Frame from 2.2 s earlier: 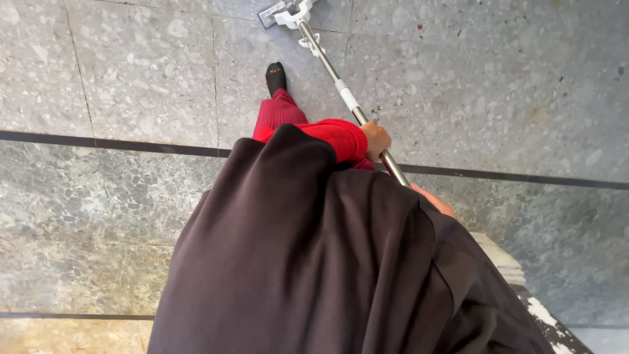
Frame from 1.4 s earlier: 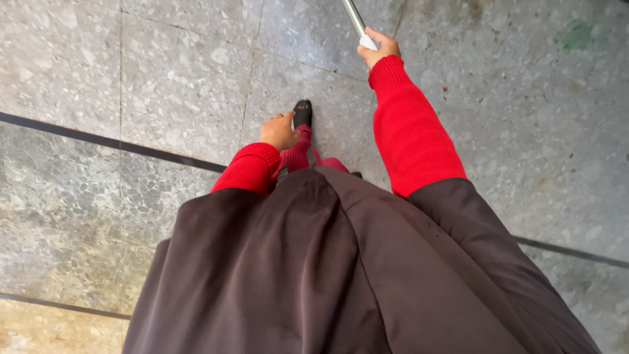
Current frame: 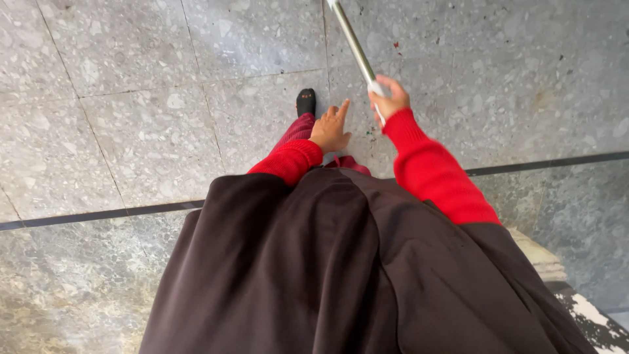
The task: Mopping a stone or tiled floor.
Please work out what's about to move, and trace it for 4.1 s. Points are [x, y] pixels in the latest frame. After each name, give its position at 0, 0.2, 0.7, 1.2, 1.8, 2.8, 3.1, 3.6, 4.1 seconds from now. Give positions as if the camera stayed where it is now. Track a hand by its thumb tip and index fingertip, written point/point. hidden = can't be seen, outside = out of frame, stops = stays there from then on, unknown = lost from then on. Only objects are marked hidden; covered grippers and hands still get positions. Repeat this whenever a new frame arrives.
flat mop with silver and white handle: [346, 28] outside [369, 58] [404, 172] [440, 38] [473, 141] [465, 180] [504, 64] [522, 47]
left hand: [348, 136]/[346, 99] [329, 110]/[321, 70] [370, 150]/[374, 112] [393, 242]/[421, 229] [387, 140]/[400, 108] [441, 208]/[457, 182] [449, 241]/[470, 220] [442, 185]/[447, 155] [431, 135]/[427, 105]
right hand: [370, 93]/[377, 78] [361, 29]/[371, 15] [396, 144]/[404, 130] [419, 282]/[425, 267] [436, 110]/[445, 101] [476, 239]/[482, 228] [466, 278]/[470, 267] [487, 156]/[494, 147] [515, 79]/[521, 70]

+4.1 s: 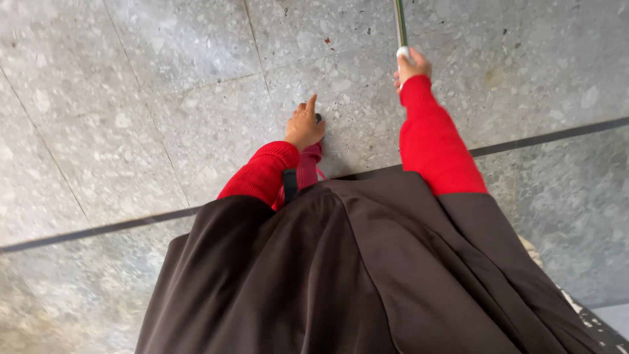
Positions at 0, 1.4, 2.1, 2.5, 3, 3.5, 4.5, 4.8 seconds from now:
flat mop with silver and white handle: [400, 20] [294, 132] [309, 200] [323, 226] [236, 192] [206, 212] [272, 283] [202, 278]
left hand: [323, 123]/[313, 93] [356, 159]/[352, 153] [390, 232]/[376, 219] [400, 256]/[395, 245] [306, 201]/[302, 193] [247, 218]/[239, 204] [341, 283]/[335, 277] [267, 273]/[258, 262]
right hand: [399, 54]/[409, 45] [373, 208]/[370, 183] [412, 270]/[400, 244] [434, 295]/[425, 268] [322, 235]/[314, 212] [256, 243]/[248, 221] [364, 328]/[352, 310] [279, 304]/[269, 291]

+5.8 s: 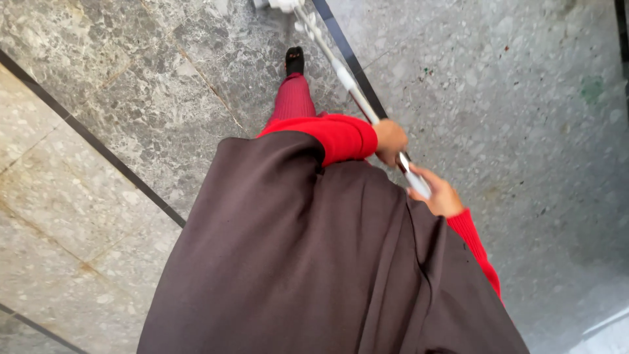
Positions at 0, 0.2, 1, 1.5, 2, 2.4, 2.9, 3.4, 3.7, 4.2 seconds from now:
flat mop with silver and white handle: [344, 77] [332, 87] outside [239, 30] [236, 103] [180, 30] outside [141, 71] [159, 121] [74, 46]
left hand: [390, 164]/[391, 154] [379, 177]/[380, 167] [267, 15]/outside [281, 112]/[293, 85] [281, 180]/[285, 166] [231, 109]/[235, 104] [154, 24]/[154, 1] [219, 152]/[225, 142] [235, 200]/[237, 191] [168, 133]/[169, 125]
right hand: [410, 190]/[412, 166] [396, 198]/[396, 175] outside [298, 145]/[303, 122] [304, 219]/[303, 191] [246, 150]/[256, 124] [140, 23]/[154, 7] [220, 171]/[226, 147] [239, 220]/[245, 195] [156, 153]/[162, 131]

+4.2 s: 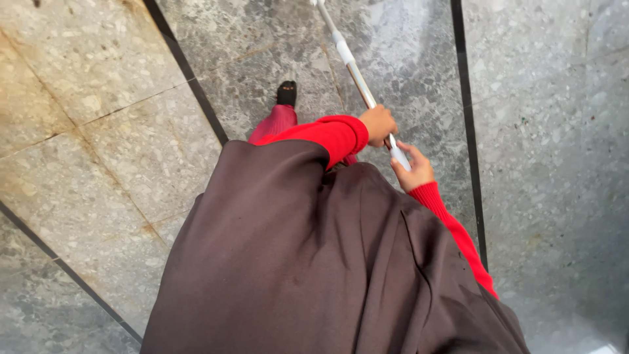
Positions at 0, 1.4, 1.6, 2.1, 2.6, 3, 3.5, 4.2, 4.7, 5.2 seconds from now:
flat mop with silver and white handle: [343, 50] [274, 140] [246, 108] [179, 72] [182, 148] [163, 208] [82, 153] [52, 204] [40, 255] outside
left hand: [384, 143]/[386, 136] [326, 219]/[328, 215] [303, 189]/[304, 183] [219, 122]/[226, 110] [233, 224]/[238, 213] [233, 267]/[233, 261] [149, 190]/[150, 183] [128, 260]/[128, 251] [116, 293]/[118, 289] outside
right hand: [392, 163]/[398, 144] [338, 244]/[344, 221] [306, 209]/[313, 189] [200, 141]/[212, 120] [240, 243]/[243, 223] [222, 304]/[229, 280] [122, 219]/[128, 196] [118, 294]/[121, 271] [91, 353]/[98, 330] outside

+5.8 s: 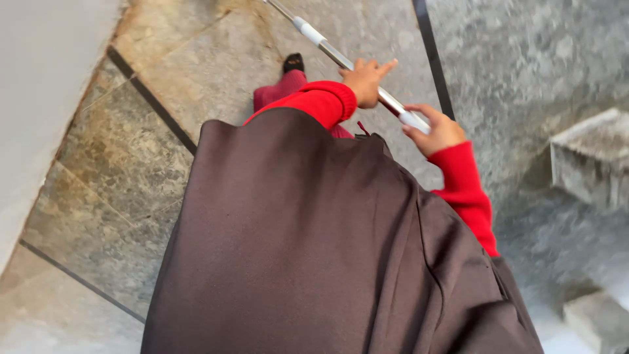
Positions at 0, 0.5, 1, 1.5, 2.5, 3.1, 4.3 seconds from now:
flat mop with silver and white handle: [311, 33] [403, 124] [410, 1] [418, 8] [470, 44] outside outside
left hand: [377, 100]/[395, 63] [414, 197]/[416, 193] [396, 79]/[426, 54] [406, 101]/[440, 81] [438, 139]/[445, 137] [481, 87]/[521, 57] [539, 96]/[556, 85]
right hand: [404, 128]/[409, 108] [438, 242]/[444, 227] [416, 75]/[417, 68] [433, 109]/[437, 97] [445, 156]/[453, 143] [501, 83]/[512, 71] [540, 114]/[546, 101]

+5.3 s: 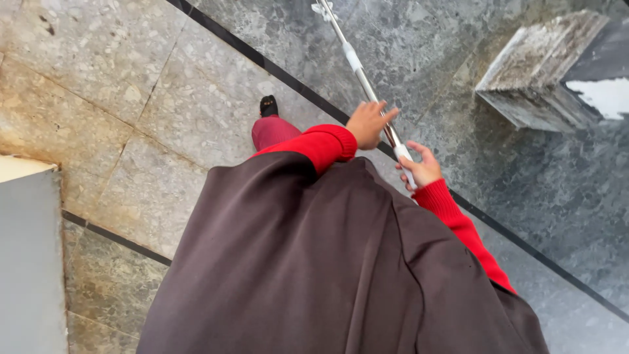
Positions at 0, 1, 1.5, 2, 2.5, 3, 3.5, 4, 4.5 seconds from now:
flat mop with silver and white handle: [352, 58] outside outside outside outside outside outside outside outside
left hand: [377, 138]/[397, 108] outside outside [524, 16]/[530, 12] outside outside outside outside outside
right hand: [401, 158]/[409, 142] outside outside [587, 22]/[577, 3] outside outside outside outside outside

